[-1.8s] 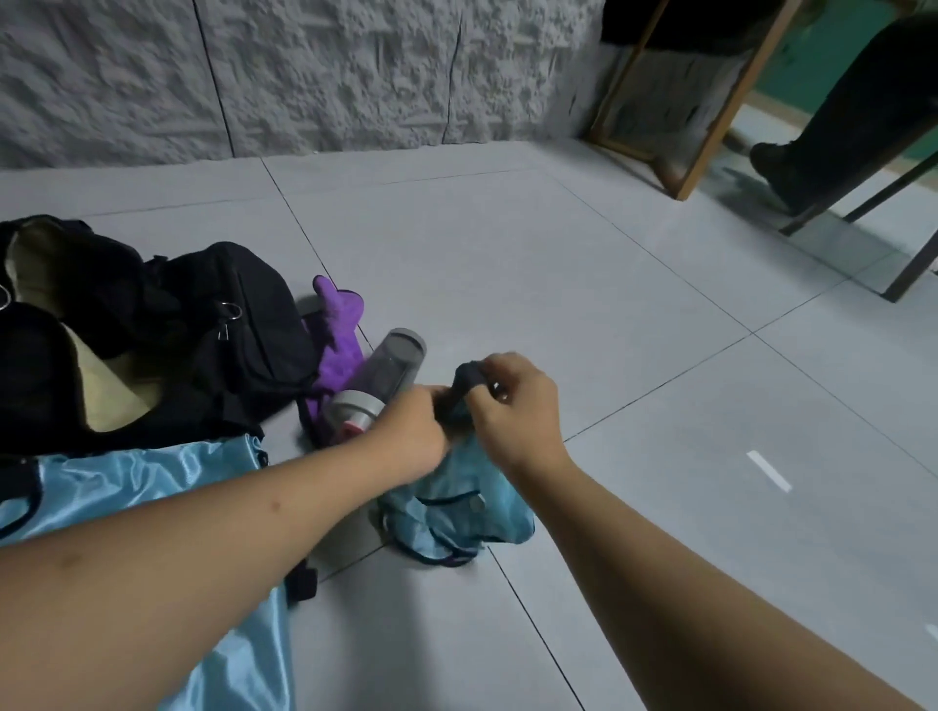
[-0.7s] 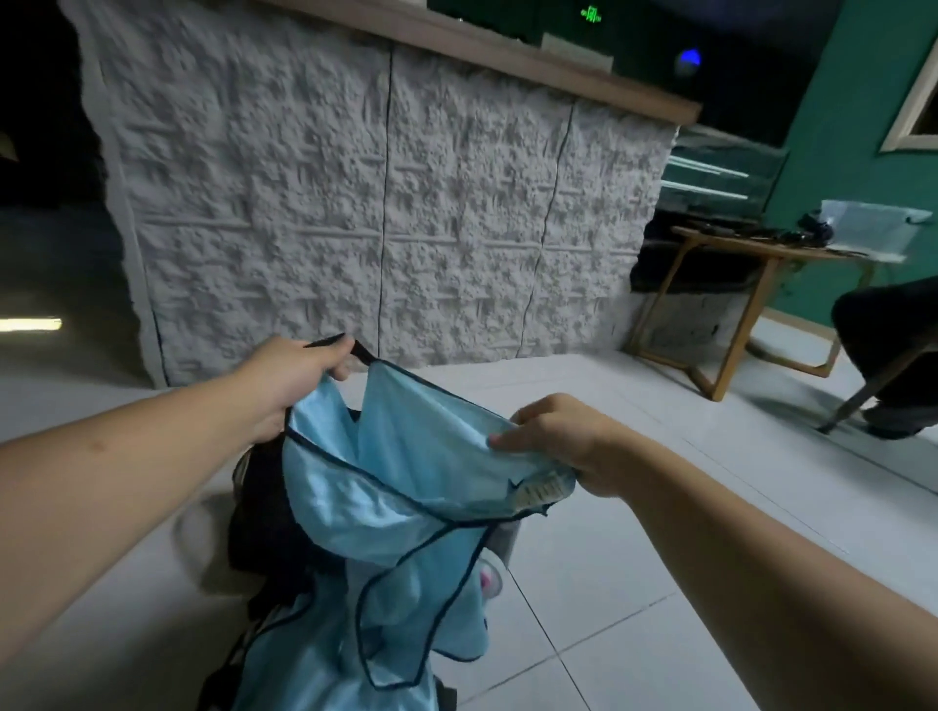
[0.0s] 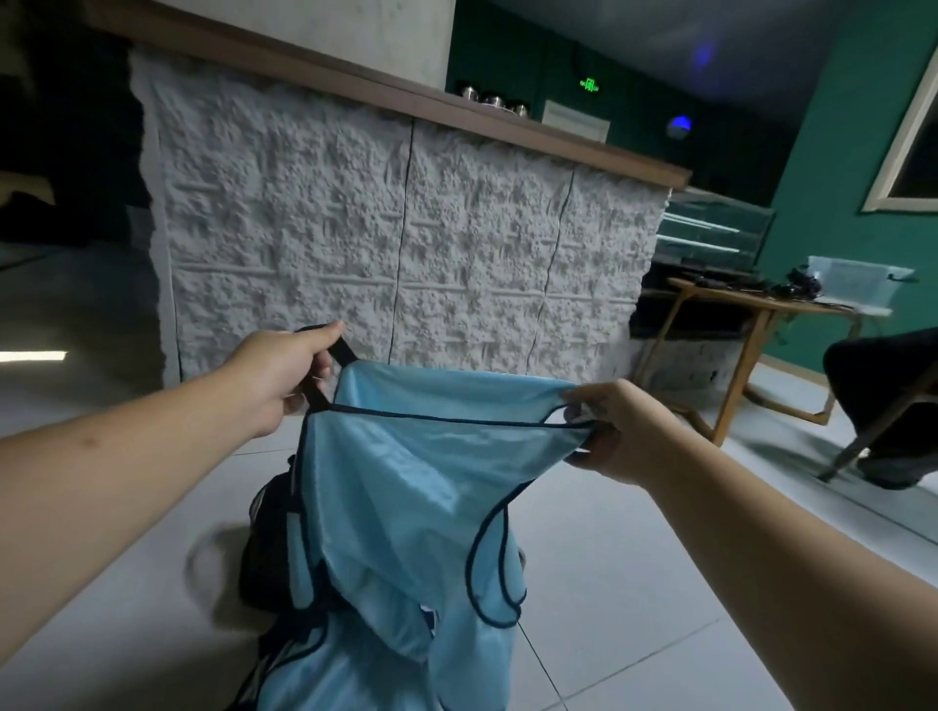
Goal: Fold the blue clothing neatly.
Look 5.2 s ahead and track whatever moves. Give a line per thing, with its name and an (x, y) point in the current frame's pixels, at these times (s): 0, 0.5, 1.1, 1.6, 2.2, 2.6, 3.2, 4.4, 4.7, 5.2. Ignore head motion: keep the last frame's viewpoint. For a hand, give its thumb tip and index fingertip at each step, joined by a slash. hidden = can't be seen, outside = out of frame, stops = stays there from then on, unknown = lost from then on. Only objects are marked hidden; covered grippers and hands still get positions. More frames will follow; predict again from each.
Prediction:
light blue satin vest with black trim: (418, 498) (406, 501) (399, 514) (435, 502) (455, 519) (428, 511) (382, 546) (424, 510) (434, 502) (442, 499)
left hand: (350, 318)/(330, 352) (333, 286)/(354, 298) (323, 320)/(339, 333) (350, 356)/(368, 348) (480, 349)/(492, 359) (458, 292)/(481, 301) (371, 316)/(393, 324) (307, 288)/(303, 295) (367, 311)/(371, 286) (514, 341)/(491, 310)
right hand: (559, 404)/(561, 405) (551, 405)/(523, 382) (570, 350)/(535, 362) (559, 330)/(525, 307) (502, 348)/(474, 365) (464, 566)/(480, 557) (523, 491)/(517, 497) (602, 305)/(600, 319) (574, 278)/(578, 292) (476, 248)/(470, 271)

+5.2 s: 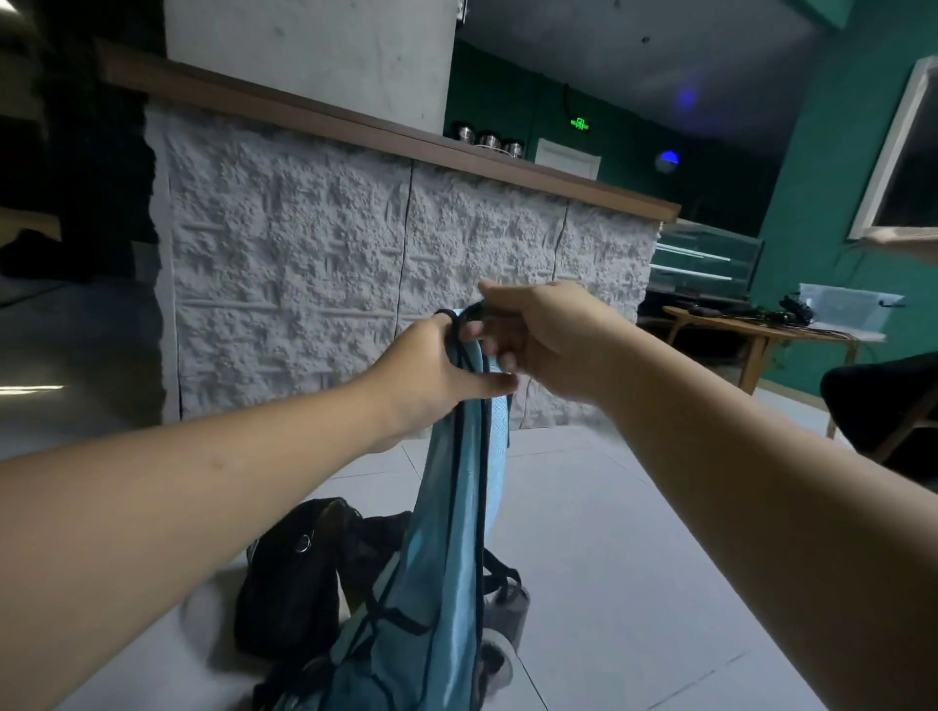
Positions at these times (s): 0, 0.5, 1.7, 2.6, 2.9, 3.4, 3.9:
light blue satin vest with black trim: (444, 542) (449, 510) (444, 585) (438, 585) (417, 598) (407, 666) outside
left hand: (513, 382)/(490, 352) (479, 325)/(484, 318) (451, 518)/(444, 515) (418, 500)/(410, 488) (400, 523)/(380, 509) (390, 607)/(383, 551) (329, 635)/(344, 635)
right hand: (476, 294)/(470, 315) (464, 560)/(454, 536) (480, 434)/(475, 453) (474, 470)/(460, 491) (446, 518)/(443, 518) (432, 579)/(452, 589) (432, 642)/(418, 643)

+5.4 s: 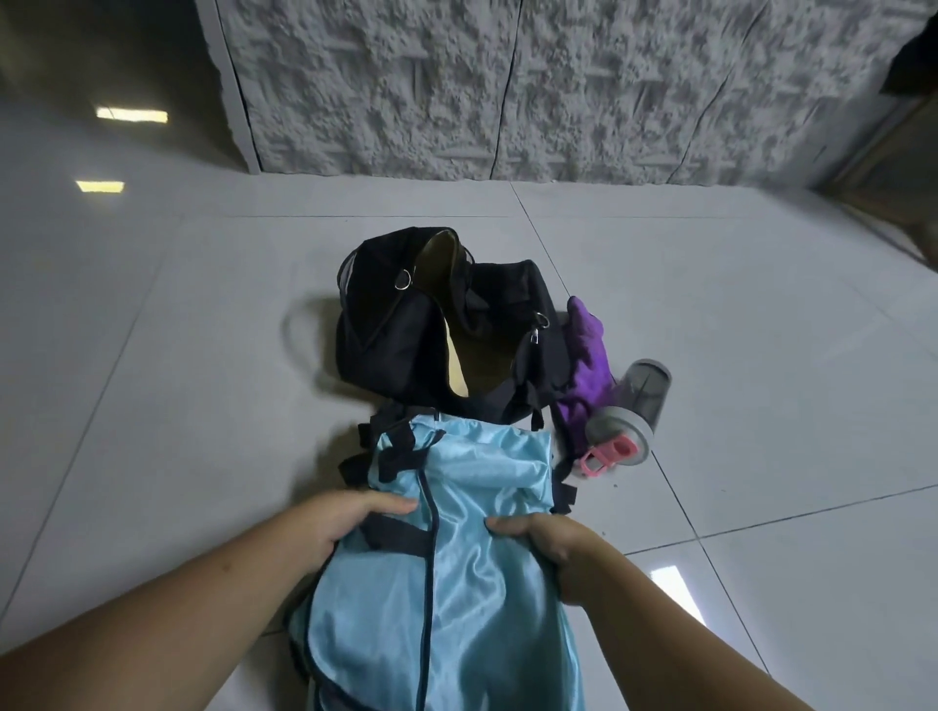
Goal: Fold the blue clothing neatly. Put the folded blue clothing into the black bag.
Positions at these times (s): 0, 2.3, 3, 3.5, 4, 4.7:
light blue satin vest with black trim: (447, 601) hidden hidden hidden (420, 542) (431, 538)
light blue satin vest with black trim: (476, 454) hidden hidden hidden (417, 448) hidden
black duffel bag: (447, 330) hidden hidden hidden (396, 364) (379, 395)

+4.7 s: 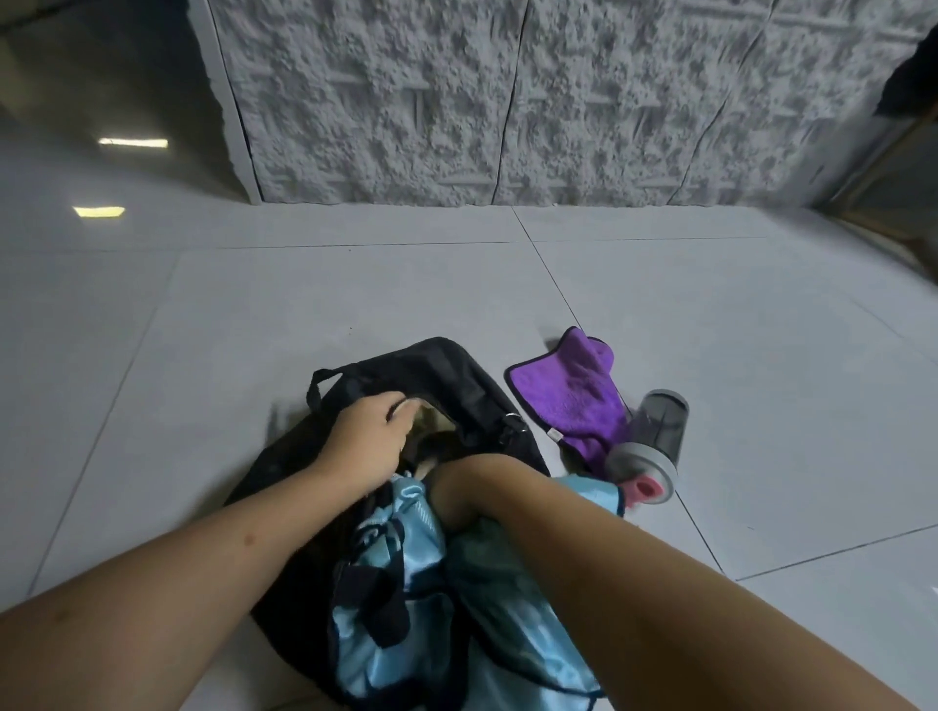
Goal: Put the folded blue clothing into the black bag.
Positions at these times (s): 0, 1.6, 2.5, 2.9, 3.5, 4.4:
light blue satin vest with black trim: (447, 594) (442, 453) (441, 443) (464, 451) (478, 502) (443, 555)
black duffel bag: (396, 454) (457, 475) (460, 476) (466, 481) (469, 494) (453, 519)
left hand: (409, 398)/(399, 435) (393, 496)/(401, 448) (471, 541)/(502, 430) (451, 493)/(513, 429) (493, 477)/(508, 439) (448, 491)/(471, 414)
right hand: (426, 526)/(428, 507) (511, 433)/(498, 433) (504, 455)/(493, 479) (480, 603)/(468, 604) (490, 640)/(468, 629) (480, 500)/(481, 481)

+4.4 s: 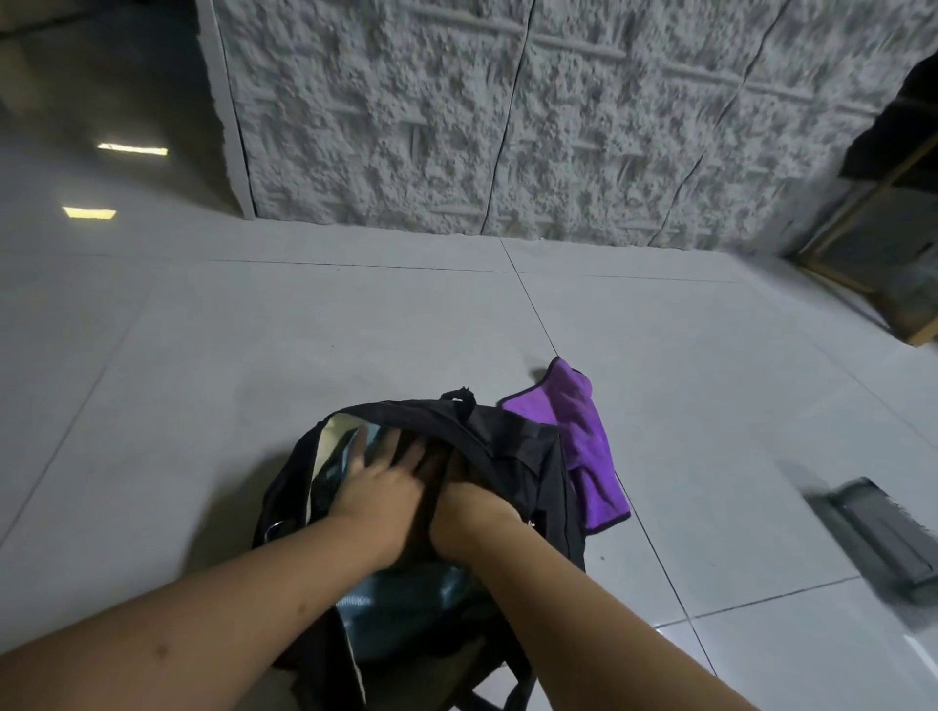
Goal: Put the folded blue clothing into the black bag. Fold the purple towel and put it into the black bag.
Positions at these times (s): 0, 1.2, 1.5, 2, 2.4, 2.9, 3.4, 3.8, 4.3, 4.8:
black duffel bag: (418, 542) (483, 541) (473, 527) outside stops
purple towel with black edging: (580, 440) (571, 421) (568, 419) (553, 304) (495, 271) (432, 449) (464, 414) (431, 496) (517, 423) (523, 335)
left hand: (414, 514)/(442, 437) (481, 484)/(468, 488) (476, 494)/(471, 492) (561, 402)/(513, 308) (485, 326)/(535, 266) (525, 333)/(478, 342) (501, 250)/(436, 276) (477, 311)/(465, 283) (411, 325)/(428, 285) (445, 219)/(457, 265)
right hand: (445, 524)/(449, 505) (596, 470)/(602, 457) (586, 480)/(585, 480) (611, 278)/(629, 282) (552, 398)/(558, 265) (577, 377)/(554, 286) (599, 471)/(601, 466) (628, 479)/(617, 466) (682, 369)/(665, 354) (729, 288)/(691, 322)

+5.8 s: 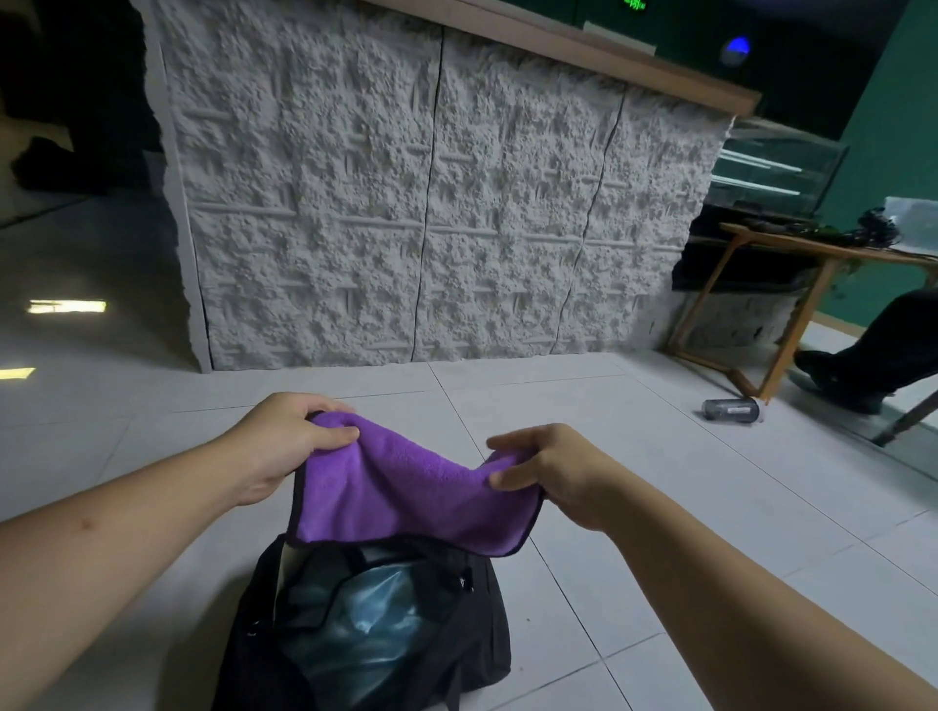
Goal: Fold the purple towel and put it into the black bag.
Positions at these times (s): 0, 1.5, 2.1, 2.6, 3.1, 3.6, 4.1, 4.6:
purple towel with black edging: (410, 491) (432, 513) (376, 505) (390, 504) (378, 518) (384, 531) (379, 553) (360, 589)
left hand: (354, 441)/(357, 426) (401, 494)/(420, 485) (360, 457)/(416, 445) (354, 453)/(381, 444) (357, 457)/(391, 442) (371, 475)/(395, 458) (319, 469)/(347, 502) (316, 604)/(342, 552)
right hand: (494, 495)/(486, 453) (441, 442)/(448, 435) (459, 440)/(461, 472) (432, 466)/(443, 472) (414, 486)/(406, 491) (412, 526)/(416, 484) (401, 531)/(401, 527) (410, 584)/(397, 565)

